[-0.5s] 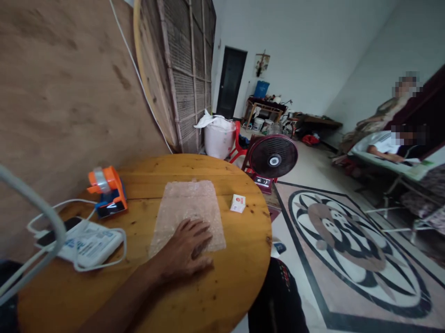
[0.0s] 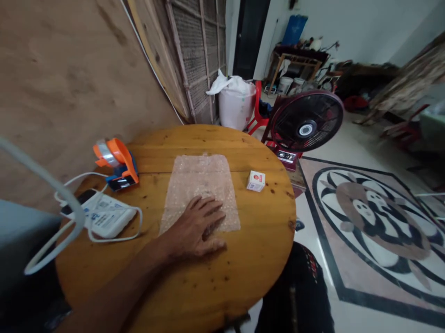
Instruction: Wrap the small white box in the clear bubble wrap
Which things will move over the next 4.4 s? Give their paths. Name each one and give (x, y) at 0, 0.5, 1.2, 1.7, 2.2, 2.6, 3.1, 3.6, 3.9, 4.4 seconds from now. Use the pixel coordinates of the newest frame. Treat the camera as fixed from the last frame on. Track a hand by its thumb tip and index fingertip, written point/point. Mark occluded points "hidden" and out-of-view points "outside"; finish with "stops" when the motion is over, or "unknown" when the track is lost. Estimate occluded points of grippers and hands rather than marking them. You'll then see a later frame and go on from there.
small white box with red logo: (256, 181) (256, 181) (224, 171) (200, 184) (202, 189) (200, 190) stops
left hand: (223, 244)/(225, 215) (223, 245)/(227, 216) (223, 247)/(224, 219) (224, 247)/(227, 215) (178, 196)/(187, 189) (184, 199)/(193, 181) (190, 204)/(196, 178) (190, 204)/(200, 184) stops

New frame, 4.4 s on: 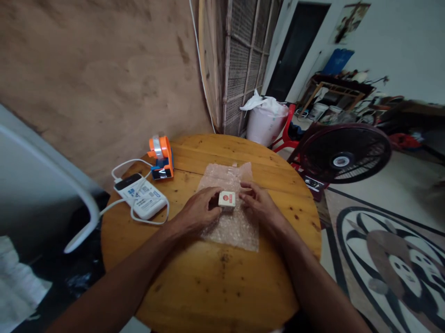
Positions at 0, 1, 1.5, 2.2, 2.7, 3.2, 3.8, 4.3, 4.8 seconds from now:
clear bubble wrap sheet: (226, 205) (226, 205) (226, 205) (226, 203) (225, 202) (228, 194) stops
left hand: (217, 209)/(228, 193) (213, 205)/(218, 199) (218, 245)/(216, 237) (219, 239)/(217, 238) (221, 230)/(219, 235) (218, 207)/(222, 207) (226, 204)/(226, 207) (222, 208)/(224, 213) (221, 211)/(224, 218)
right hand: (241, 196)/(239, 185) (245, 206)/(235, 184) (245, 201)/(235, 187) (246, 200)/(235, 190) (245, 201)/(235, 193) (242, 198)/(233, 191) (240, 203)/(230, 200) (234, 212)/(228, 198) (234, 208)/(231, 194)

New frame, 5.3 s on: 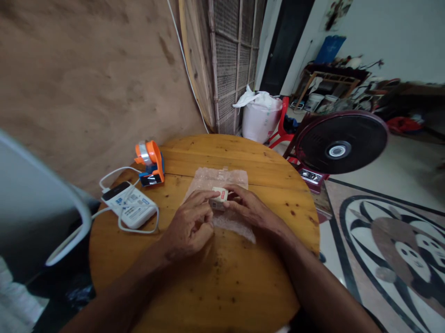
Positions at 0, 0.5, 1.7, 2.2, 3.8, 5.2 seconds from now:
small white box with red logo: (219, 197) (219, 202) (219, 210) (219, 212) (215, 209) (214, 211)
left hand: (208, 222)/(210, 228) (211, 205)/(212, 210) (214, 204)/(214, 206) (215, 205)/(216, 201) (201, 204)/(194, 190) unknown
right hand: (226, 204)/(221, 191) (225, 210)/(218, 197) (230, 203)/(234, 207) (233, 199)/(235, 202) (223, 217)/(225, 213) (222, 217)/(223, 213)

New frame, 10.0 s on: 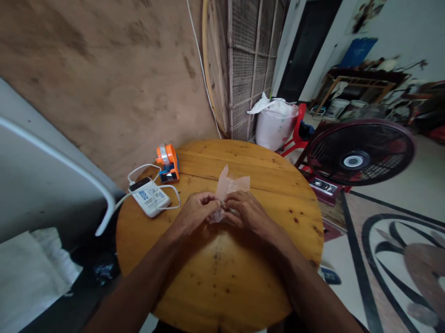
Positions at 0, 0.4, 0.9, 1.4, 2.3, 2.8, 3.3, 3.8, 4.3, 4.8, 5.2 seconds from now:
small white box with red logo: (219, 213) (223, 212) (229, 212) (229, 213) (230, 212) (231, 214) (230, 216) (220, 217) (218, 212) (221, 211) (221, 208)
clear bubble wrap sheet: (227, 197) (227, 196) (231, 203) (234, 204) (230, 199) (228, 198) (222, 198) (221, 198) (221, 195) (223, 202) (223, 202)
left hand: (219, 204)/(220, 208) (220, 212)/(226, 212) (221, 214)/(226, 216) (222, 214)/(227, 212) (226, 217)/(227, 214) (225, 215)/(228, 215) (225, 216)/(229, 213) (222, 219)/(227, 202) (223, 210)/(222, 200) (221, 211)/(224, 207) (221, 212)/(225, 198)
right hand: (223, 215)/(222, 213) (229, 214)/(225, 209) (241, 194)/(239, 193) (251, 213)/(254, 209) (240, 209)/(238, 206) (237, 210)/(240, 211) (230, 207)/(232, 212) (227, 217)/(219, 222) (224, 220)/(221, 212) (241, 199)/(233, 192) (229, 193)/(222, 195)

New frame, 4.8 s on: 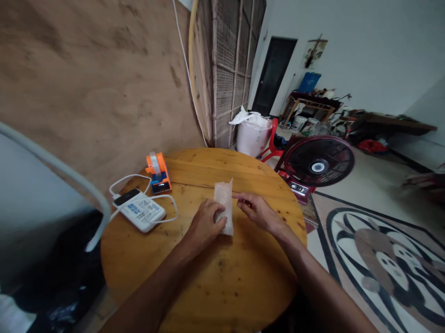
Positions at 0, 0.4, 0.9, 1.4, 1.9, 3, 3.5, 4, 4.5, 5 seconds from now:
small white box with red logo: (222, 216) (222, 214) (224, 215) (222, 216) (224, 217) (224, 216) (224, 220) (222, 225) (225, 229) (224, 229)
clear bubble wrap sheet: (223, 208) (223, 209) (225, 209) (224, 209) (225, 211) (226, 208) (224, 219) (222, 225) stops
right hand: (240, 203)/(232, 198) (228, 199)/(221, 201) (231, 199)/(222, 192) (228, 193)/(234, 197) (226, 197)/(232, 201) (230, 201)/(237, 204) (230, 215)/(235, 216) (229, 236)/(228, 226) (230, 241)/(226, 220) (231, 237)/(226, 224)

